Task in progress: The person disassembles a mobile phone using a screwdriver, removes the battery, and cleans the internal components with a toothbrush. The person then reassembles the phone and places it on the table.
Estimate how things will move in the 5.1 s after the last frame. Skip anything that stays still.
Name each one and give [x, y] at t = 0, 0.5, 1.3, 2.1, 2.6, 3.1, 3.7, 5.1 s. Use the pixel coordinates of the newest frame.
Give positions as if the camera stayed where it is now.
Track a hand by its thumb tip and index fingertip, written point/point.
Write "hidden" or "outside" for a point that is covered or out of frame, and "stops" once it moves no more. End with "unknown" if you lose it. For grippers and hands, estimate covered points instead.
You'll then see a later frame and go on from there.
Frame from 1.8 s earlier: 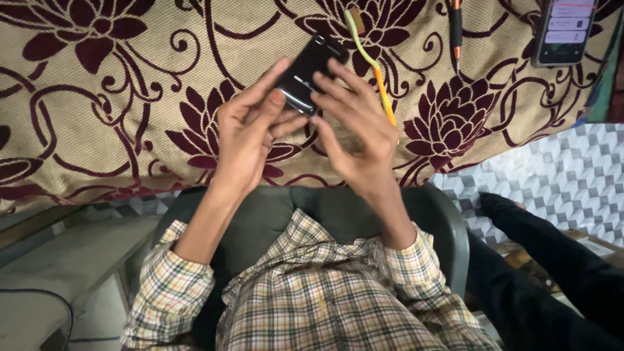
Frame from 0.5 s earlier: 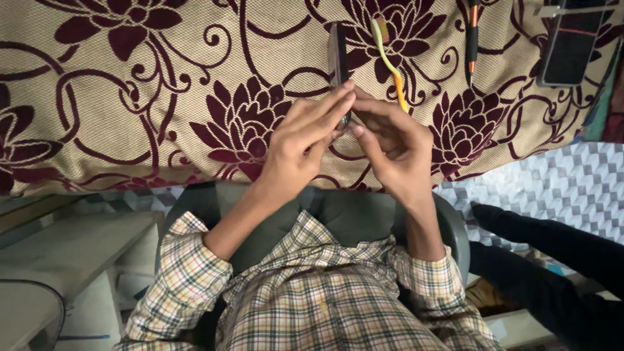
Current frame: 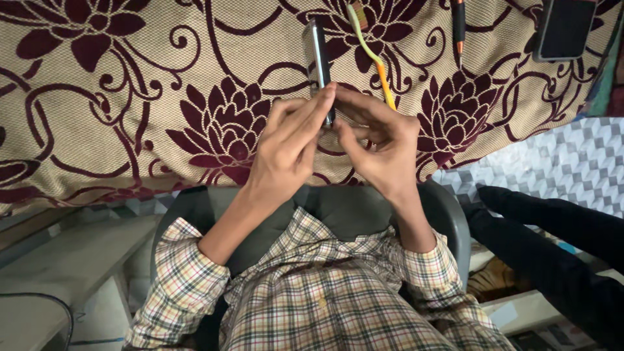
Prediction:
mobile phone body: [318, 68] [319, 70] [316, 72] [307, 74] [307, 67] [302, 62] [293, 50] [275, 73]
left hand: [319, 129]/[330, 90] [324, 131]/[335, 95] [319, 130]/[329, 113] [324, 129]/[324, 114] [327, 123]/[326, 120] [330, 129]/[326, 120] [290, 100]/[278, 77] [285, 104]/[264, 60]
right hand: [338, 124]/[339, 89] [331, 122]/[345, 85] [331, 122]/[354, 99] [341, 109]/[353, 81] [317, 77]/[313, 49] [317, 61]/[319, 36] [321, 116]/[294, 46] [291, 106]/[263, 39]

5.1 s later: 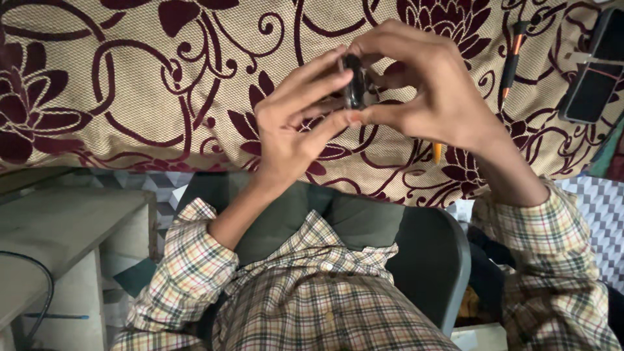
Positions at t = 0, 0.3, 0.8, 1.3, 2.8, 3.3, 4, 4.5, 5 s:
mobile phone body: [352, 82] [356, 84] [349, 79] [332, 60] [355, 95] [342, 95] [358, 92] [375, 100] [379, 97]
black phone back cover: hidden hidden [365, 81] [435, 16] [479, 29] stops
red and black phone battery: hidden hidden hidden [333, 57] [358, 91] [356, 93] [375, 97] [386, 44] [247, 19]
left hand: [353, 112]/[347, 68] [356, 115]/[350, 78] [351, 103]/[344, 68] [310, 64]/[305, 35] [336, 115]/[349, 62] [332, 108]/[335, 48] [359, 130]/[351, 83] [369, 153]/[369, 107] [350, 129]/[382, 105]
right hand: [355, 115]/[350, 50] [370, 113]/[359, 50] [347, 109]/[343, 26] [480, 23]/outside [334, 105]/[406, 52] [339, 104]/[383, 39] [382, 95]/[405, 63] [390, 47]/[405, 45] [453, 82]/[455, 67]

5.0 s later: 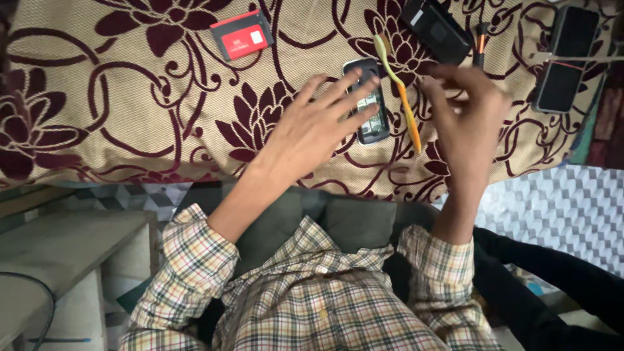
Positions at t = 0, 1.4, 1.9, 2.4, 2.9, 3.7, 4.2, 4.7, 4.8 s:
mobile phone body: [367, 100] [325, 68] stops
black phone back cover: [437, 31] [298, 32] [275, 24] stops
red and black phone battery: [242, 36] [182, 48] [237, 84] [321, 142] [344, 153] [349, 150] [356, 163] [366, 157] [365, 158]
yellow-green toothbrush: [401, 90] [344, 15] [307, 88] [364, 149] [385, 171] [403, 198] [426, 192] [448, 183] [412, 220]
left hand: [341, 132]/[369, 108] [172, 19]/outside [176, 40]/[245, 24] [272, 102]/[355, 92] [309, 156]/[331, 79] [313, 102]/[372, 119] [327, 113]/[385, 135] [301, 128]/[405, 125] [297, 124]/[403, 122]
right hand: [432, 83]/[432, 69] [312, 68]/[321, 11] [318, 117]/[308, 104] [358, 159]/[362, 149] [369, 178]/[374, 167] [378, 182]/[385, 179] [401, 192]/[411, 186] [396, 191]/[408, 186] [377, 200]/[387, 196]

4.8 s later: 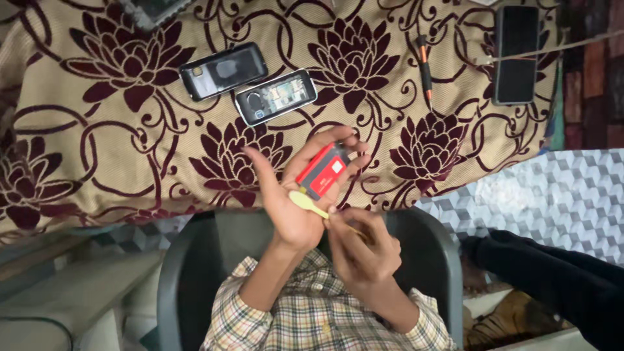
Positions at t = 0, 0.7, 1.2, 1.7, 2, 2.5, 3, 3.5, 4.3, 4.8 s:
red and black phone battery: [324, 171] [310, 166] [324, 173] [321, 181] [319, 189] [329, 175] [311, 183] [317, 185] [309, 183] [317, 193]
yellow-green toothbrush: [337, 221] [346, 221] [363, 181] [361, 200] [367, 205] [362, 254] [338, 211] [334, 217] [341, 223] [367, 209]
left hand: [242, 152]/[342, 133] [239, 149]/[322, 132] [283, 145]/[341, 124] [288, 166]/[321, 135] [314, 179]/[333, 155] [270, 160]/[331, 127] [256, 159]/[331, 156] [269, 157]/[341, 145] [290, 151]/[309, 158] [299, 153]/[335, 153]
right hand: [339, 208]/[345, 203] [343, 218]/[345, 211] [366, 186]/[372, 176] [360, 208]/[365, 198] [367, 210]/[373, 201] [333, 208]/[339, 192] [351, 224]/[341, 200] [345, 214]/[344, 210] [349, 223]/[349, 214] [369, 208]/[372, 195]

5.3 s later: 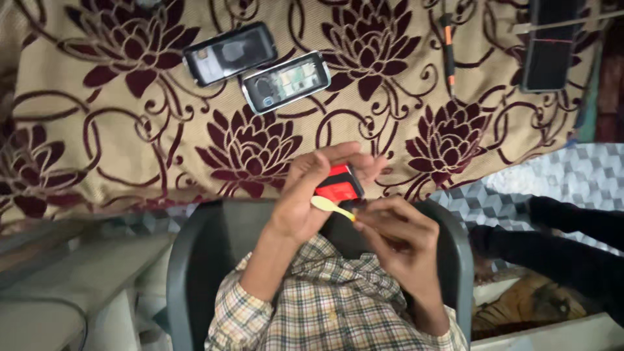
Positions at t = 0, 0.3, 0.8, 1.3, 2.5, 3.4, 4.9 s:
black phone back cover: [230, 54] [230, 54] [230, 54] [230, 54] [230, 54] [230, 54] [309, 170]
red and black phone battery: [337, 184] [311, 168] [301, 169] [304, 172] [333, 189] hidden [169, 111]
yellow-green toothbrush: [355, 218] [364, 189] [343, 206] [343, 187] [363, 199] [363, 194] [370, 188]
left hand: [317, 155]/[356, 149] [259, 140]/[320, 124] [285, 149]/[274, 124] [289, 149]/[299, 132] [331, 206]/[326, 157] [226, 99]/[163, 41] [229, 151]/[328, 155]
right hand: [366, 230]/[361, 214] [365, 204]/[368, 192] [346, 209]/[348, 198] [344, 196]/[349, 184] [368, 206]/[366, 191] [365, 201]/[369, 188] [362, 196]/[364, 191]

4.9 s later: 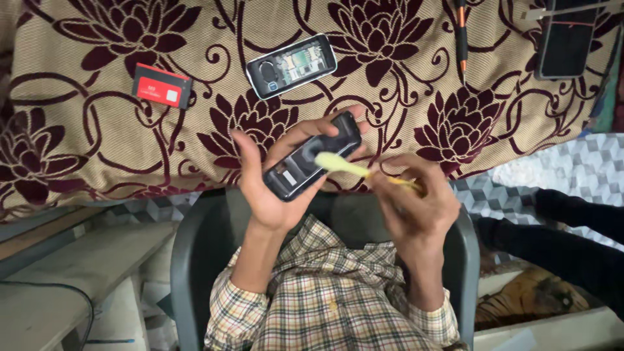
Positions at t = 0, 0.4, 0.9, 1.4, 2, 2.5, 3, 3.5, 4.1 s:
black phone back cover: [312, 156] [327, 163] [333, 168] [318, 162] [319, 164] [330, 172] [335, 166] [325, 154] [338, 164]
yellow-green toothbrush: [375, 175] [356, 191] [395, 157] [392, 156] [389, 158] [411, 138] [350, 180] [333, 228] [364, 201]
left hand: [227, 134]/[332, 140] [246, 140]/[357, 151] [256, 152]/[363, 160] [238, 132]/[341, 138] [241, 130]/[349, 118] [260, 127]/[364, 132] [256, 127]/[369, 124] [242, 131]/[340, 106] [262, 134]/[359, 110]
right hand: [367, 184]/[369, 179] [388, 192]/[368, 185] [392, 171]/[374, 173] [400, 153]/[389, 153] [398, 153]/[386, 150] [415, 136]/[402, 136] [372, 187]/[347, 171] [359, 244]/[333, 217] [378, 199]/[370, 184]

